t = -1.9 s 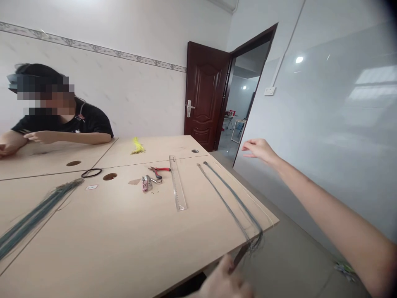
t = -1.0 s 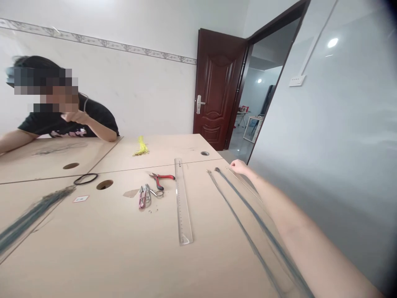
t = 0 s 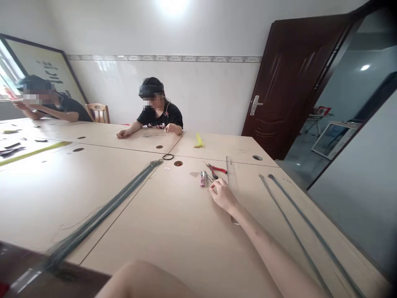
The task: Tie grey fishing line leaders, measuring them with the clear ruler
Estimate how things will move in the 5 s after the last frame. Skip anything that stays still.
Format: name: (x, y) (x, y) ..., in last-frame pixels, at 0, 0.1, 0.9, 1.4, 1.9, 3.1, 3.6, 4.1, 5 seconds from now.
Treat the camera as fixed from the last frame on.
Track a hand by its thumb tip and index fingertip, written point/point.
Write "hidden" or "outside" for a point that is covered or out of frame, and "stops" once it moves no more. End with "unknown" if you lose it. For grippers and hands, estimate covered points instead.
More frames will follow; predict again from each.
grey fishing line leader: hidden hidden hidden (141, 175) (133, 179) (136, 37) (248, 218) (231, 205) (217, 216)
left hand: (249, 291)/outside (228, 260)/(234, 257) (156, 160)/(154, 159) (156, 161)/(154, 160) (153, 154)/(151, 155) outside (280, 84)/(276, 108) (239, 166)/(240, 174) (228, 166)/(230, 174)
right hand: (208, 188)/(209, 186) (208, 189)/(210, 186) (208, 189)/(210, 190) (208, 189)/(210, 190) (208, 189)/(210, 190) (208, 190)/(209, 187) (209, 192)/(210, 187) (216, 160)/(215, 163) (236, 173)/(230, 181)

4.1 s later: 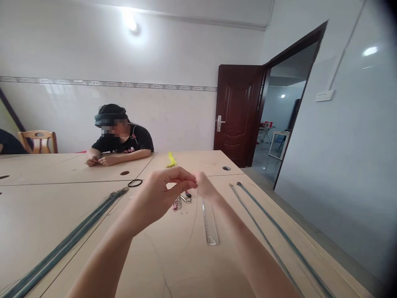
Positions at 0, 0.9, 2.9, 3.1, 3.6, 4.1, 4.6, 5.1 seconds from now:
clear plastic ruler: (208, 214) (208, 214) hidden (209, 240) (213, 265) (205, 275) (245, 143) (233, 180)
grey fishing line leader: (194, 223) (165, 240) (144, 245) (130, 250) (134, 271) (126, 270) (123, 263) (141, 238)
left hand: (193, 180)/(195, 188) (176, 182)/(179, 190) (161, 169)/(165, 180) (148, 167)/(154, 178) (160, 173)/(161, 185) (152, 172)/(154, 185) (157, 174)/(160, 188) (173, 178)/(175, 187)
right hand: (179, 178)/(180, 181) (183, 187)/(178, 197) unknown

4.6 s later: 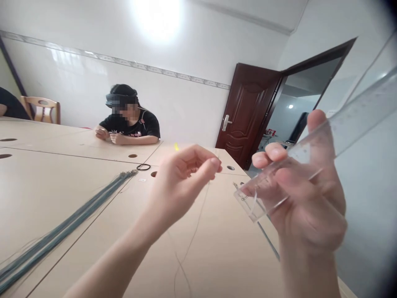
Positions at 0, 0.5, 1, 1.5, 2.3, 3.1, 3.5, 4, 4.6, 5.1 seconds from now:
clear plastic ruler: (316, 145) (281, 165) (285, 174) (289, 174) (289, 178) (289, 179) (289, 179) (290, 180) (221, 170) (226, 177)
grey fishing line leader: (195, 228) (212, 210) (218, 213) (220, 214) (220, 214) (221, 213) (222, 212) (222, 214) (221, 200) (220, 206)
left hand: (218, 159)/(221, 172) (231, 165)/(235, 173) (233, 172)/(242, 174) (234, 176)/(246, 177) (235, 178)/(248, 180) (236, 176)/(247, 179) (236, 175)/(248, 176) (235, 172)/(244, 177) (214, 156)/(225, 163) (224, 164)/(233, 171)
right hand: (275, 168)/(311, 119) (288, 168)/(293, 167) (278, 174)/(283, 175) (281, 170)/(280, 179) (285, 177)/(293, 176) (281, 177)/(290, 176) (279, 174)/(282, 176) (283, 170)/(290, 174) (209, 178)/(211, 183) unknown

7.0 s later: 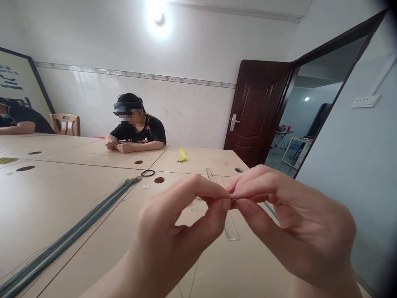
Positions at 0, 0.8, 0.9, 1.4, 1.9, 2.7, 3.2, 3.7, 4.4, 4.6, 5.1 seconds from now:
grey fishing line leader: (196, 269) (232, 209) (233, 208) (235, 210) (234, 206) (236, 211) stops
left hand: (214, 199)/(226, 210) (219, 203)/(232, 217) (222, 203)/(233, 220) (224, 204)/(234, 220) (219, 203)/(230, 215) (228, 204)/(232, 222) (230, 207)/(233, 223) (230, 210)/(233, 223) (228, 214)/(235, 225) (228, 211)/(236, 221) (228, 209)/(237, 221)
right hand: (237, 204)/(235, 208) (237, 205)/(237, 213) (238, 205)/(239, 220) (240, 206)/(239, 223) (254, 190)/(236, 216) (240, 207)/(246, 231) (239, 207)/(241, 227) (240, 213)/(241, 231) (238, 214)/(242, 230) (239, 215)/(242, 232) (238, 208)/(243, 227)

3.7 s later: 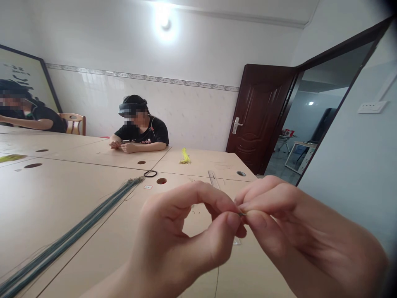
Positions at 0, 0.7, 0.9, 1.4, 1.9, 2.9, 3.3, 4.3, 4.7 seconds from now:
grey fishing line leader: (241, 215) (241, 215) (242, 215) (242, 216) (242, 216) (240, 216) (242, 217) (241, 219) (246, 222)
left hand: (234, 212)/(239, 225) (233, 216)/(240, 227) (233, 213)/(241, 224) (233, 212)/(242, 224) (231, 214)/(238, 226) (220, 213)/(231, 228) (225, 216)/(235, 233) (223, 218)/(235, 235) (232, 223)/(245, 242)
right hand: (245, 216)/(246, 234) (243, 216)/(247, 232) (243, 218)/(247, 234) (243, 211)/(248, 230) (244, 217)/(249, 232) (259, 200)/(252, 234) (250, 199)/(245, 236) (265, 196)/(250, 236) (242, 203)/(251, 243)

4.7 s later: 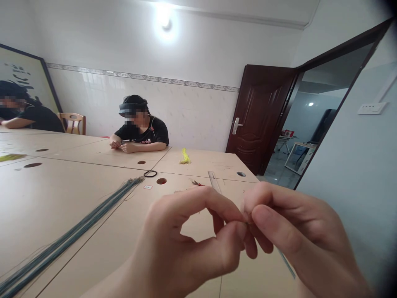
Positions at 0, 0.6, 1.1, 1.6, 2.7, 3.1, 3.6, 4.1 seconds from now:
grey fishing line leader: (248, 223) (248, 224) (248, 224) (247, 218) (312, 262) (294, 251) (274, 239) hidden
right hand: (245, 203)/(253, 244) (248, 206)/(259, 245) (250, 205)/(258, 247) (246, 208)/(249, 240) (259, 179)/(262, 176) unknown

